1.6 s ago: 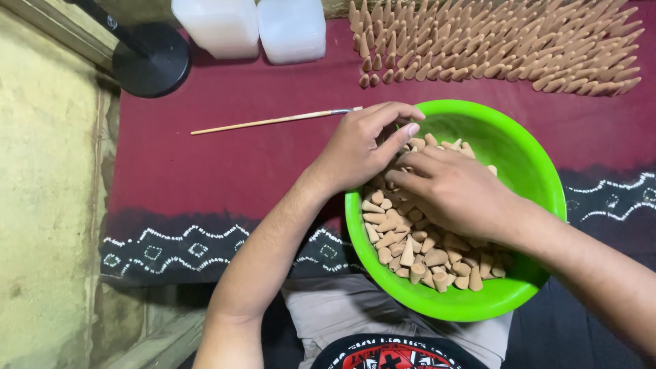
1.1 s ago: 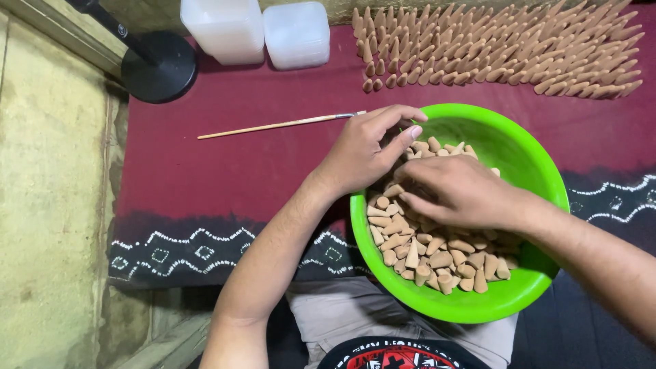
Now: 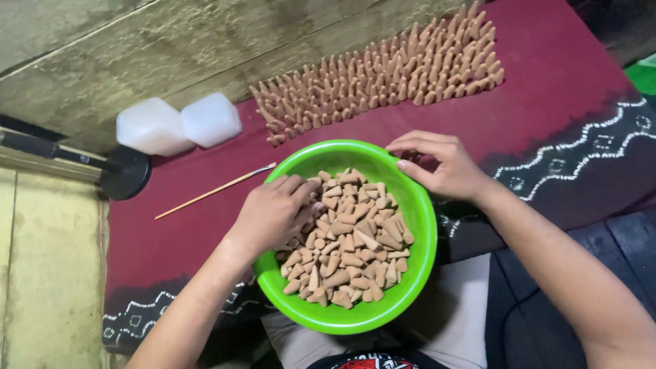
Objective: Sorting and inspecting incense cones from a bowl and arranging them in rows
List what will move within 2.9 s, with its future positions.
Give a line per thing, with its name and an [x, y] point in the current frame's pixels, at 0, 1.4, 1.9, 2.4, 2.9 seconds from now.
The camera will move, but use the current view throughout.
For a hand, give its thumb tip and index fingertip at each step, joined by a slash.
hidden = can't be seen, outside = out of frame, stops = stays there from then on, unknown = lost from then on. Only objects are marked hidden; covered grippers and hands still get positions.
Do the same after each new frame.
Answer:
green plastic bowl of incense cones: [343, 237] [340, 230] [386, 220] stops
left hand: [316, 206]/[315, 187] [338, 155]/[341, 134] [396, 155]/[403, 133] [407, 227]/[411, 189] [371, 202]/[377, 187]
right hand: [397, 162]/[386, 149] [570, 78]/[566, 75] [565, 83]/[558, 78] stops

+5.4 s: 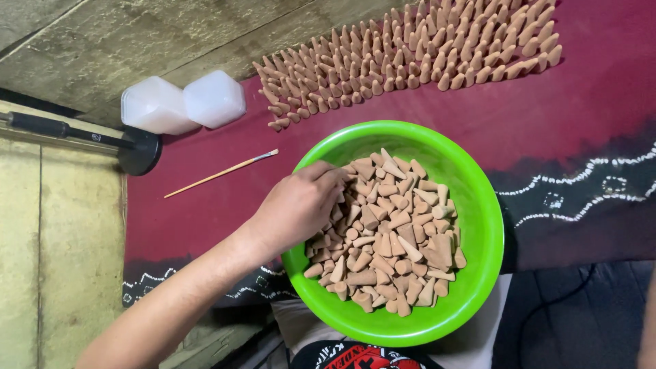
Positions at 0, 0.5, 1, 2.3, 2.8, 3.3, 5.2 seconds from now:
tan incense cone: hidden [344, 190] [335, 165] [432, 86] [440, 80] hidden hidden
left hand: [339, 188]/[346, 177] [347, 193]/[350, 186] [327, 167]/[326, 163] [430, 82]/[431, 87] [423, 74]/[427, 91] [449, 91]/[445, 93] [396, 208]/[391, 204]

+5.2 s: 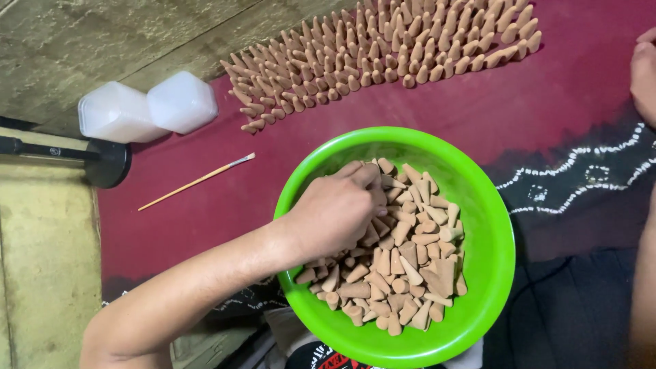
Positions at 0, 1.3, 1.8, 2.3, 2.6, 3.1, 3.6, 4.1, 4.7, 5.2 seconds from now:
left hand: [372, 211]/[367, 207] [363, 242]/[372, 230] [323, 220]/[323, 212] [276, 212]/[279, 202] [289, 183]/[287, 167] [283, 181]/[282, 171] stops

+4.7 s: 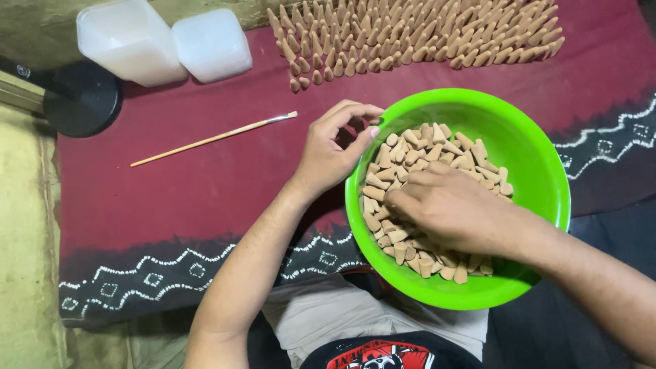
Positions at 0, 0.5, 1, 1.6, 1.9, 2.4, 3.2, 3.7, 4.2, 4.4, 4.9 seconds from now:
left hand: [378, 126]/[382, 111] [380, 126]/[385, 115] [378, 128]/[383, 118] [376, 128]/[380, 114] [377, 130]/[381, 114] [378, 130]/[382, 116] [380, 128]/[385, 113] [386, 132]/[390, 114] [389, 127]/[393, 115] [388, 128]/[396, 116] [467, 140]/[467, 117]
right hand: [405, 212]/[396, 202] [451, 207]/[445, 184] [479, 228]/[462, 204] [395, 208]/[402, 203] [389, 213]/[385, 205] [397, 208]/[393, 204] [415, 216]/[413, 212] [408, 211]/[402, 206] [418, 227]/[410, 223] [422, 216]/[419, 212] [475, 142]/[494, 115]

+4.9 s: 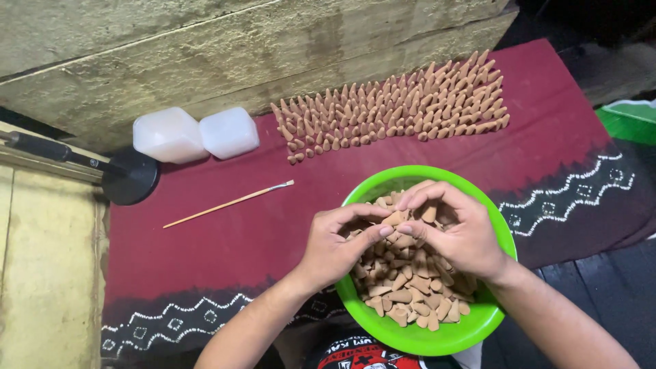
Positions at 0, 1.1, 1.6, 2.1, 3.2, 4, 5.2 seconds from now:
green plastic bowl of incense cones: [424, 260] [424, 260] [424, 260] [422, 260] [385, 258] [379, 254] [379, 253]
tan incense cone: [392, 220] [384, 142] [406, 135] [413, 137] hidden hidden hidden
tan incense cone: [406, 216] [409, 142] stops
left hand: [391, 226]/[390, 209] [372, 141]/[383, 141] [400, 141]/[396, 146] [397, 145]/[405, 140] [304, 243]/[300, 217] [362, 260]/[353, 248] [393, 268]/[406, 249]
right hand: [399, 226]/[410, 207] [420, 140]/[413, 137] [429, 140]/[418, 134] [482, 192]/[482, 188] [369, 284]/[350, 260] [419, 265]/[416, 241] [437, 252]/[430, 239]

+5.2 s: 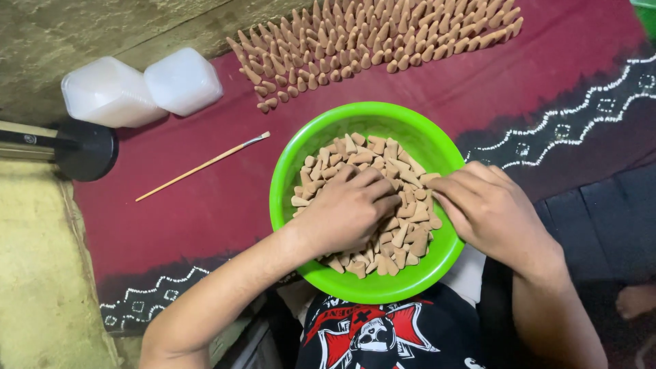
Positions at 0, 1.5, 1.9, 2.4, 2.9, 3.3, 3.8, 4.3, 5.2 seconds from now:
tan incense cone: hidden hidden hidden hidden hidden hidden hidden [353, 234] [329, 220]
left hand: [386, 220]/[399, 197] [358, 246]/[354, 232] [402, 264]/[392, 232] [393, 239]/[374, 231] [358, 245]/[357, 233] [333, 231]/[334, 217] [348, 235]/[344, 229] [355, 247]/[352, 209] [322, 215]/[324, 214]
right hand: [435, 198]/[426, 185] [397, 217]/[390, 198] [433, 234]/[413, 228] [420, 211]/[426, 205] [427, 205]/[421, 193] [377, 233]/[378, 225] [379, 232]/[380, 219] [394, 228]/[395, 208] [397, 204]/[372, 198]

